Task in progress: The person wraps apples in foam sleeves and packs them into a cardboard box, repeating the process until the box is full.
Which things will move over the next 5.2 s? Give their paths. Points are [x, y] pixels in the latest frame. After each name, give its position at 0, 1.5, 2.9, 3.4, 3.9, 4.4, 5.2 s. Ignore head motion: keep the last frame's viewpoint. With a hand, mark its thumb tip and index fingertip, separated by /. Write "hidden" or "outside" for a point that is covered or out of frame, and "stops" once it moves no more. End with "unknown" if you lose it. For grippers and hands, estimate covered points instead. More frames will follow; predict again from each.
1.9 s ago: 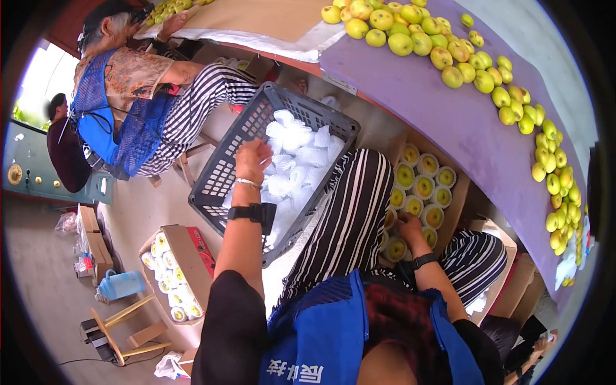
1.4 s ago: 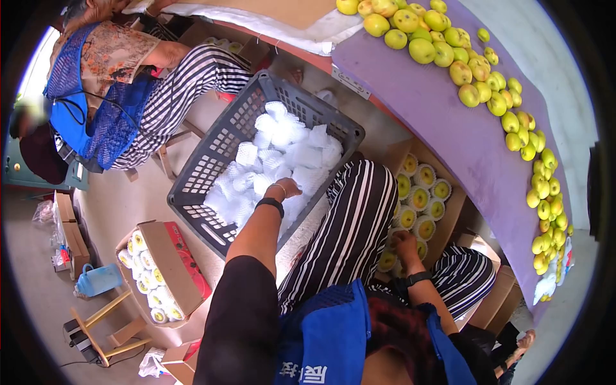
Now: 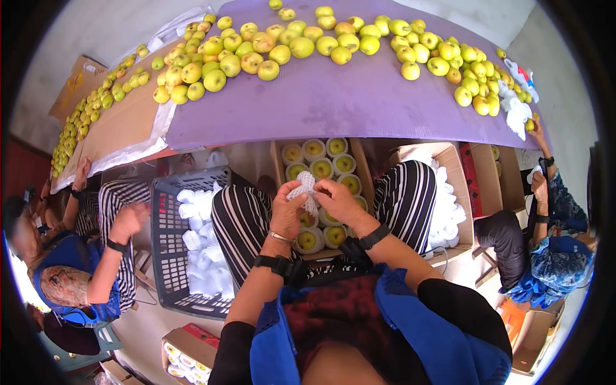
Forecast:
left hand: [306, 195]/[300, 184] [300, 189]/[300, 187] [309, 188]/[311, 208] [274, 179]/[290, 176] [291, 190]/[287, 189] [298, 194]/[300, 195] [298, 189]/[298, 190]
right hand: [316, 195]/[316, 191] [319, 180]/[312, 176] [307, 218]/[312, 214] [305, 213]/[308, 209] [314, 195]/[319, 189] [310, 194]/[310, 192] [332, 114]/[337, 102]

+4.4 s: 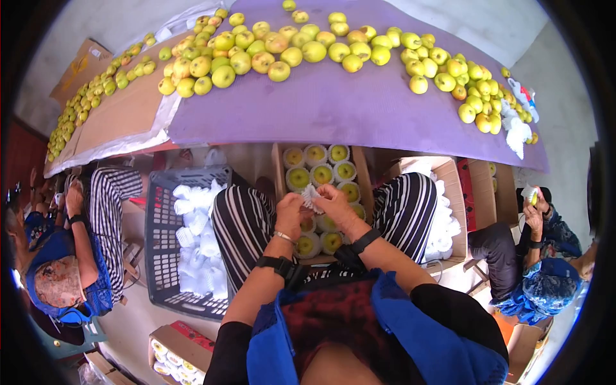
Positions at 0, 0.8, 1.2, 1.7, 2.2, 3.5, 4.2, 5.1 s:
yellow-green apple: [339, 52] [339, 52] [339, 52] [339, 52] [335, 52] [334, 60] [325, 99] [328, 184]
left hand: [301, 198]/[302, 199] [300, 194]/[300, 194] [301, 191]/[301, 191] [304, 186]/[303, 184] [303, 186]/[302, 185] [304, 186]/[302, 187] [303, 188]/[301, 189] [298, 192]/[296, 193]
right hand: [312, 199]/[312, 197] [343, 122]/[348, 111] [346, 67]/[351, 49] [330, 54]/[331, 40] [329, 57]/[334, 43] [333, 64]/[329, 49] [330, 102]/[323, 84] [335, 186]/[323, 175]

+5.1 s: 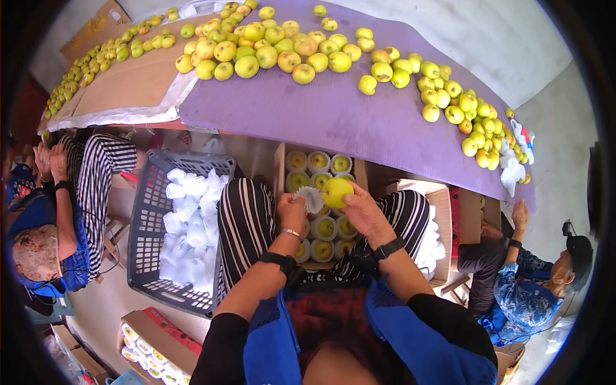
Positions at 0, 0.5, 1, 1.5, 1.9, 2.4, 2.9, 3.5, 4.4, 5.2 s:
white foam net sleeve: [310, 199] [317, 203] [314, 193] [313, 197] [315, 202] [320, 199] [318, 196] [317, 194] [326, 201] [314, 198]
yellow-green apple: [337, 193] [330, 193] [323, 200] [325, 199] [318, 204] [317, 198] [314, 200] [311, 198] [318, 202] [309, 202]
left hand: [302, 196]/[300, 196] [310, 199]/[308, 197] [309, 196]/[305, 193] [318, 213]/[315, 209] [321, 206]/[312, 198] [315, 201]/[308, 190] [312, 203]/[304, 191] [311, 196]/[304, 188] [318, 201]/[313, 188] [314, 200]/[308, 193]
right hand: [347, 195]/[335, 183] [335, 194]/[330, 187] [323, 212]/[331, 186] [326, 210]/[332, 185] [325, 217]/[322, 190] [331, 207]/[335, 178] [336, 198]/[335, 192] [339, 200]/[335, 191] [338, 193]/[335, 191] [324, 199]/[320, 191]

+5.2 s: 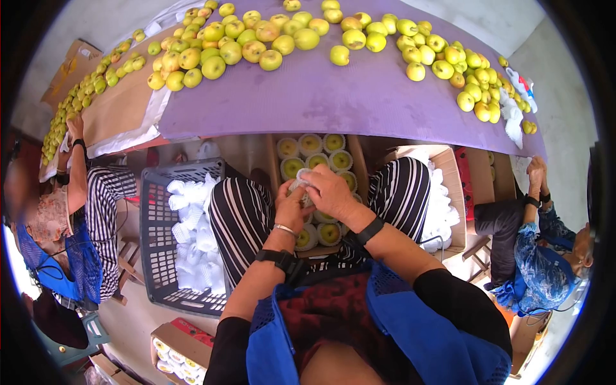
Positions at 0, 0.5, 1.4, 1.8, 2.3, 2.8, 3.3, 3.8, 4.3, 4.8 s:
white foam net sleeve: [303, 185] [299, 179] [307, 192] [307, 193] [311, 195] [306, 186] [299, 193] [312, 188] [328, 226] hidden
yellow-green apple: [301, 190] [300, 177] [307, 190] [307, 192] [311, 195] [303, 182] [299, 191] [312, 186] [329, 225] hidden
left hand: [305, 187]/[298, 180] [284, 179]/[300, 169] [285, 182]/[301, 174] [285, 181]/[300, 174] [293, 181]/[304, 174] [279, 180]/[296, 170] [280, 180]/[297, 173] [298, 183]/[302, 179] [288, 192]/[291, 191] [289, 190]/[292, 189]
right hand: [312, 185]/[307, 177] [305, 207]/[303, 201] [327, 178]/[325, 173] [325, 175]/[325, 173] [328, 174]/[329, 179] [325, 181]/[321, 176] [323, 182]/[321, 173] [317, 189]/[314, 170] [327, 225]/[325, 210] [324, 240]/[321, 221]

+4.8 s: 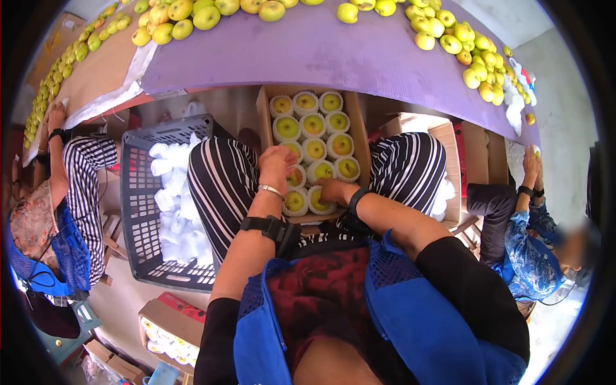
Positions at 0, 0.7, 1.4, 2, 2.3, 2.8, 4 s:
white foam net sleeve: hidden hidden hidden hidden [198, 208] [156, 201] [316, 149]
left hand: [285, 148]/[288, 148] [287, 149]/[290, 148] [231, 136]/[252, 130] [179, 196]/[183, 197] [203, 207]/[207, 195] [172, 202]/[170, 198] [305, 149]/[299, 136]
right hand: [318, 205]/[315, 186] [324, 205]/[315, 186] [318, 187]/[320, 176] [317, 185]/[320, 176] [320, 184]/[323, 178] [319, 179]/[321, 170] [330, 156]/[330, 146]

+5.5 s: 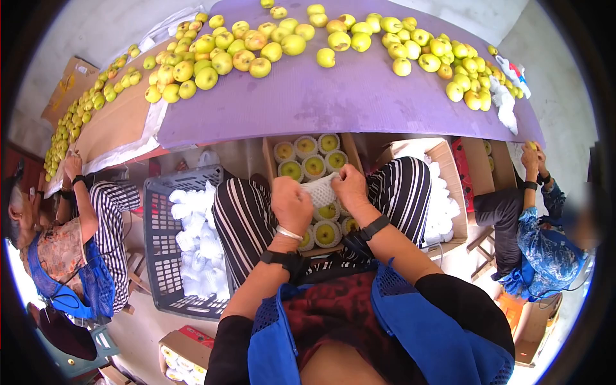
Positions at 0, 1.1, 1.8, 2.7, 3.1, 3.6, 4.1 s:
white foam net sleeve: [321, 191] [305, 190] [306, 200] [298, 203] [299, 199] [300, 195] [301, 191]
left hand: [304, 188]/[297, 192] [292, 189]/[282, 182] [306, 185]/[306, 178] [279, 172]/[288, 187] [297, 172]/[305, 195] [318, 178]/[317, 198] [288, 165]/[295, 179]
right hand: [337, 179]/[338, 176] [327, 178]/[320, 166] [307, 201]/[304, 193] [297, 214]/[300, 206] [302, 203]/[309, 202] [302, 212]/[308, 210] [299, 202]/[303, 199]

